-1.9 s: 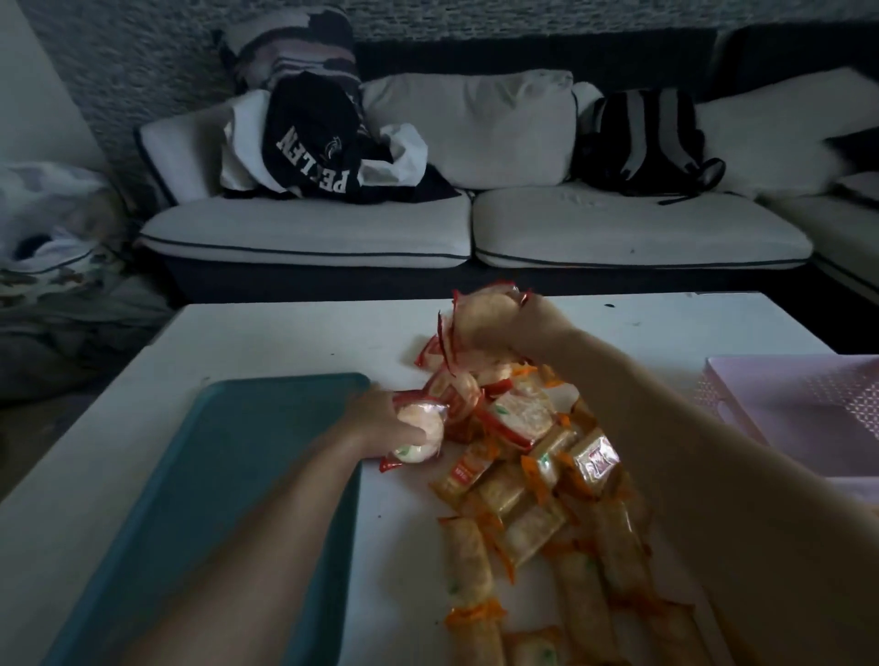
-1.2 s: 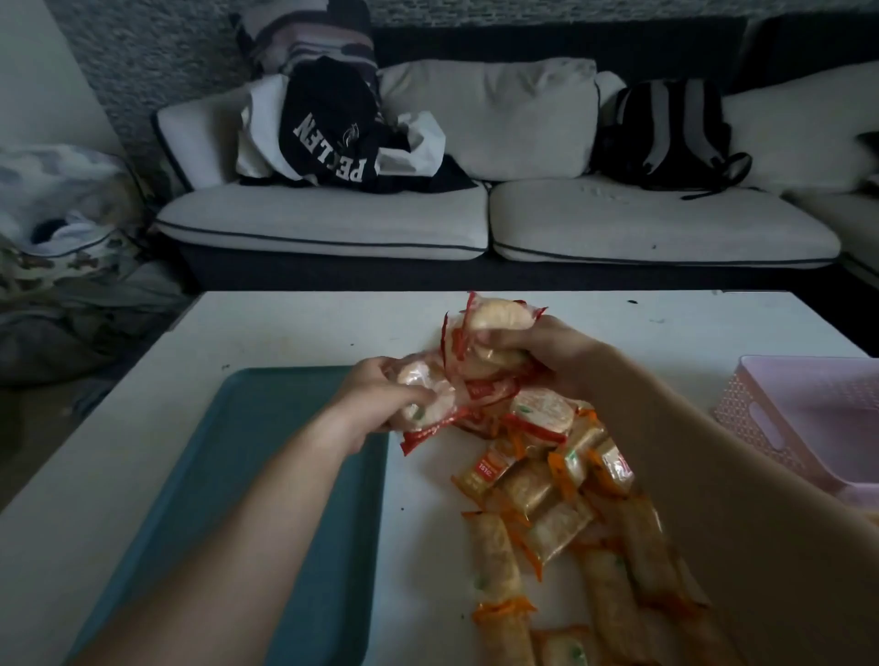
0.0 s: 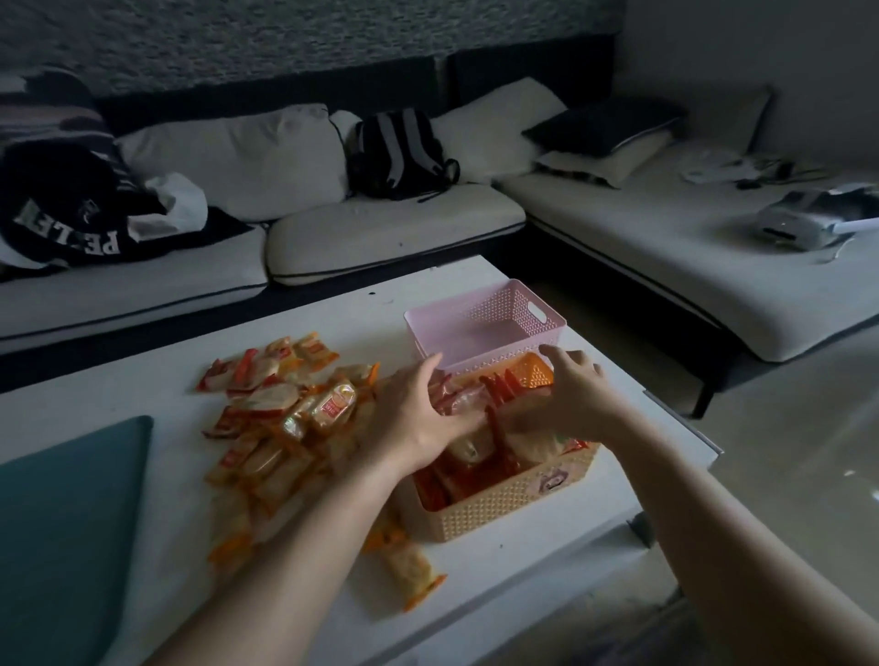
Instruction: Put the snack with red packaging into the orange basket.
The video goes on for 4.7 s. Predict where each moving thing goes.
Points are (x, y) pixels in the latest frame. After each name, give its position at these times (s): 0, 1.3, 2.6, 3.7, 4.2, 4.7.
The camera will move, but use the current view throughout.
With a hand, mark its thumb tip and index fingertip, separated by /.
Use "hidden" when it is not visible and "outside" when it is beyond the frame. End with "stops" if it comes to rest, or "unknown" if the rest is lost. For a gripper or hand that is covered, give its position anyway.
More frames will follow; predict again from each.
bunch of red-wrapped rice crackers: (467, 423) (458, 433) (437, 403) (438, 399) hidden hidden
bunch of red-wrapped rice crackers: (529, 428) (540, 444) (540, 444) (540, 444) (540, 444) hidden
left hand: (487, 411)/(439, 354) (450, 454)/(471, 458) (443, 414)/(402, 379) (458, 412)/(425, 384) (435, 452)/(465, 449) (413, 471)/(441, 477)
right hand: (500, 413)/(537, 342) (496, 388)/(498, 348) (458, 427)/(476, 438) (505, 376)/(500, 374) (510, 382)/(508, 379) (468, 436)/(480, 438)

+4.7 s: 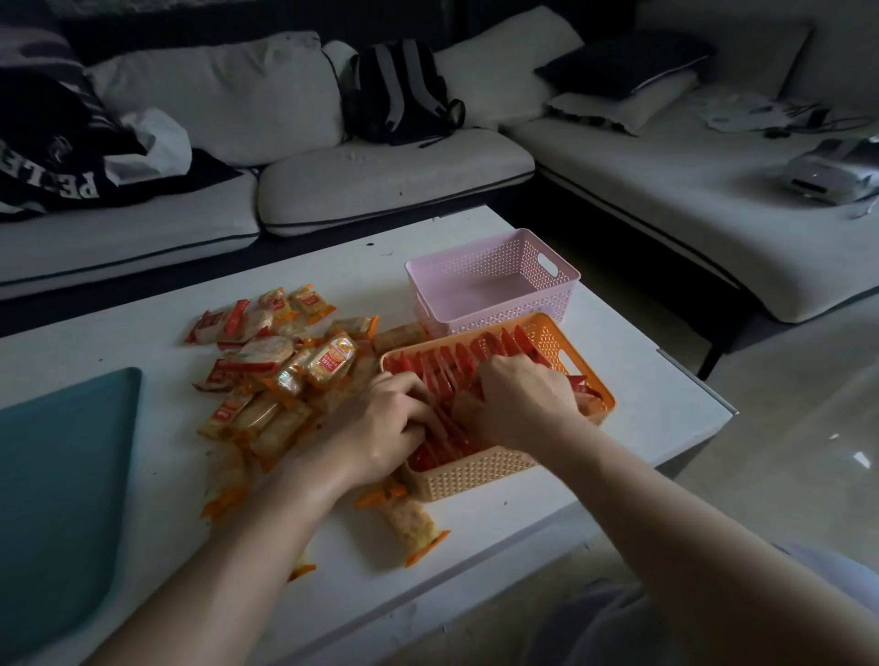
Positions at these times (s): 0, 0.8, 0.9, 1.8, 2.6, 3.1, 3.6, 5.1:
left hand: (415, 427)/(444, 434) (469, 414)/(456, 413) (467, 417)/(454, 415) (457, 412)/(474, 424) (459, 407)/(477, 419) (482, 407)/(502, 414) (481, 401)/(499, 384) (541, 412)/(550, 397)
right hand: (474, 392)/(486, 394) (487, 409)/(496, 400) (492, 407)/(500, 400) (523, 380)/(528, 379) (561, 350)/(536, 360) (549, 338)/(517, 351) (539, 384)/(507, 399) (549, 386)/(543, 371)

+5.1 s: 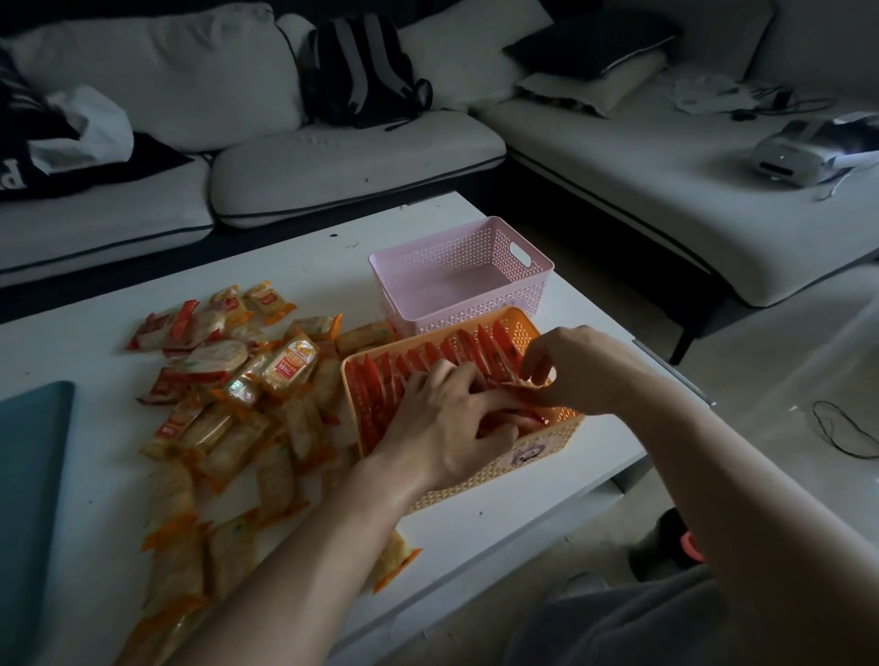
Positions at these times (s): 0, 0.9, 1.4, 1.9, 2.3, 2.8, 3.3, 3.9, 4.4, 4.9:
orange perforated basket: (461, 411) (461, 411) (461, 411) (461, 411) (461, 411) (461, 416) (509, 402) (521, 374) stops
left hand: (515, 418)/(525, 400) (485, 388)/(500, 388) (483, 389)/(501, 389) (482, 384)/(505, 386) (490, 387)/(509, 387) (426, 418)/(364, 375) (460, 400)/(396, 376) (298, 436)/(315, 414) (183, 629)/(205, 525) (162, 407)/(158, 381)
right hand: (524, 387)/(517, 371) (558, 342)/(545, 352) (517, 412)/(506, 398) (529, 357)/(517, 360) (543, 386)/(513, 383) (506, 393)/(521, 396) (512, 377)/(525, 399) (356, 399)/(371, 413) (275, 559)/(267, 468) (205, 413)/(207, 352)

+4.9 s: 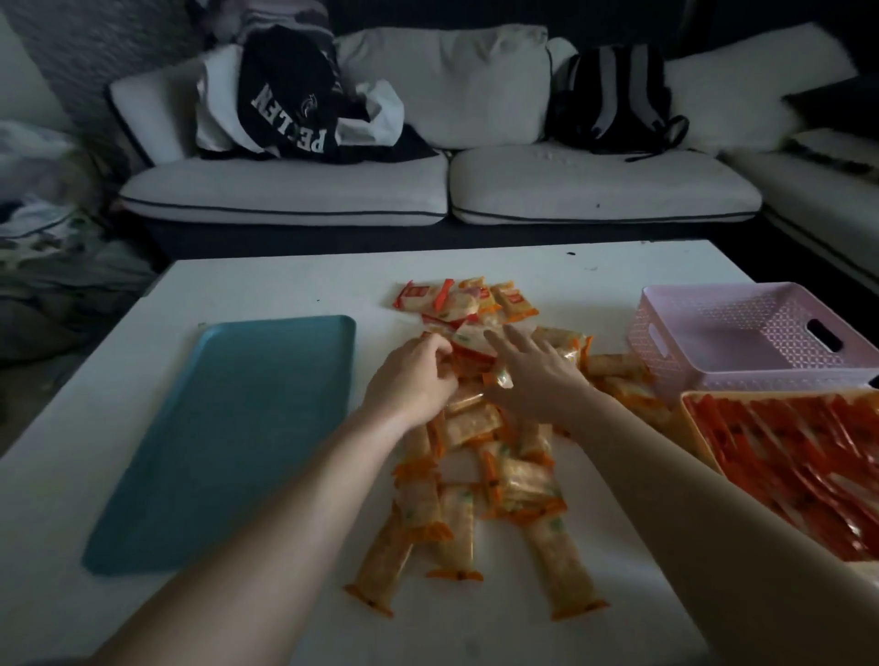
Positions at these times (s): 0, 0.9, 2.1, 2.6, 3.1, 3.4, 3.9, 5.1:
orange perforated basket: (794, 474) (794, 474) (794, 474) (794, 474) (794, 474) (765, 499) (763, 529) (763, 529)
bunch of red-wrapped rice crackers: (467, 343) (412, 350) (422, 295) (768, 408) (851, 484) (781, 474) (737, 466) hidden
bunch of red-wrapped rice crackers: (437, 298) (434, 296) (456, 261) (856, 354) (873, 427) (869, 429) (782, 435) (757, 450)
left hand: (457, 373)/(452, 348) (435, 356)/(430, 348) (430, 262)/(427, 261) (867, 355)/(774, 340) outside/(852, 408) (829, 546)/(752, 431) (794, 506)/(759, 405) (775, 508)/(792, 444)
right hand: (482, 390)/(488, 335) (455, 315)/(482, 291) (446, 289)/(453, 269) (862, 341)/(822, 341) outside outside (803, 461)/(816, 420) (837, 509)/(870, 544)

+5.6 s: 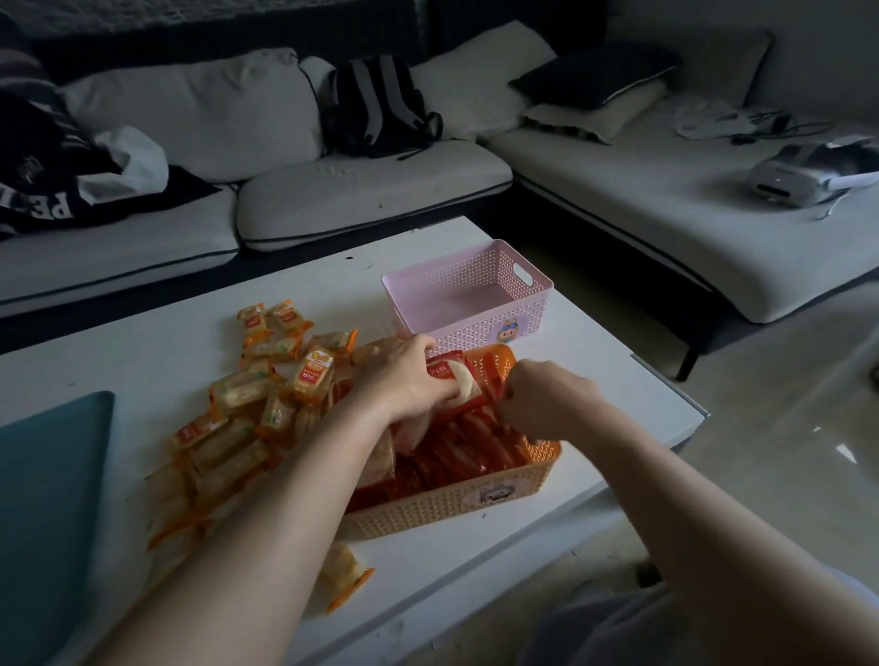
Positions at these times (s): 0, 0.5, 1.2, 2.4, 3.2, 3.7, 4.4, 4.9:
left hand: (464, 380)/(435, 348) (438, 422)/(420, 377) (505, 349)/(479, 349) (433, 414)/(406, 361) (529, 372)/(478, 284) (489, 389)/(506, 387) (496, 375)/(499, 367) (421, 410)/(430, 389)
right hand: (504, 393)/(513, 410) (450, 382)/(477, 371) (528, 304)/(522, 325) (497, 406)/(511, 407) (510, 334)/(505, 315) (539, 343)/(507, 343) (518, 370)/(493, 353) (501, 375)/(502, 366)

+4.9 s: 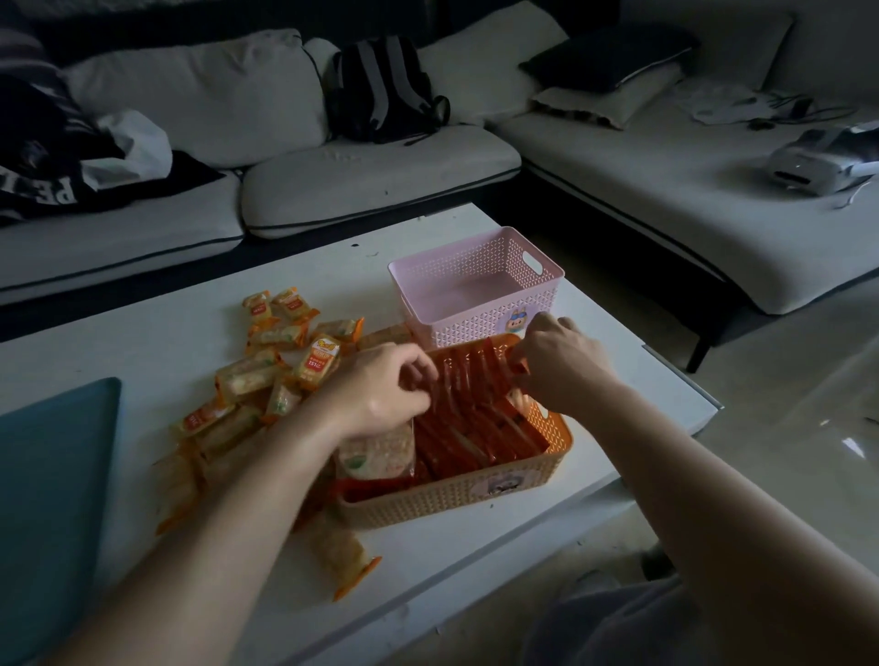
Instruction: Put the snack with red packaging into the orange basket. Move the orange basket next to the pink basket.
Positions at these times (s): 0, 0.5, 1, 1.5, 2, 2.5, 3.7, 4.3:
orange perforated basket: (450, 437) (450, 437) (450, 437) (450, 437) (450, 437) (451, 433) (336, 203) (418, 247)
pink perforated basket: (475, 287) (475, 287) (475, 287) (475, 287) (475, 287) (475, 287) (477, 290) (485, 305)
red-wrapped round rice cracker: (375, 455) (417, 409) (570, 378) (577, 375) (548, 412) hidden hidden hidden
left hand: (430, 398)/(439, 377) (451, 383)/(422, 342) (504, 369)/(509, 361) (529, 423)/(532, 417) (507, 406)/(518, 402) (412, 384)/(394, 359) (258, 235)/(275, 242) (365, 265)/(366, 275)
right hand: (512, 364)/(512, 354) (482, 338)/(469, 332) (554, 361)/(563, 360) (548, 341)/(557, 316) (525, 378)/(544, 379) (533, 405)/(549, 407) (416, 321)/(429, 327) (414, 323)/(412, 332)

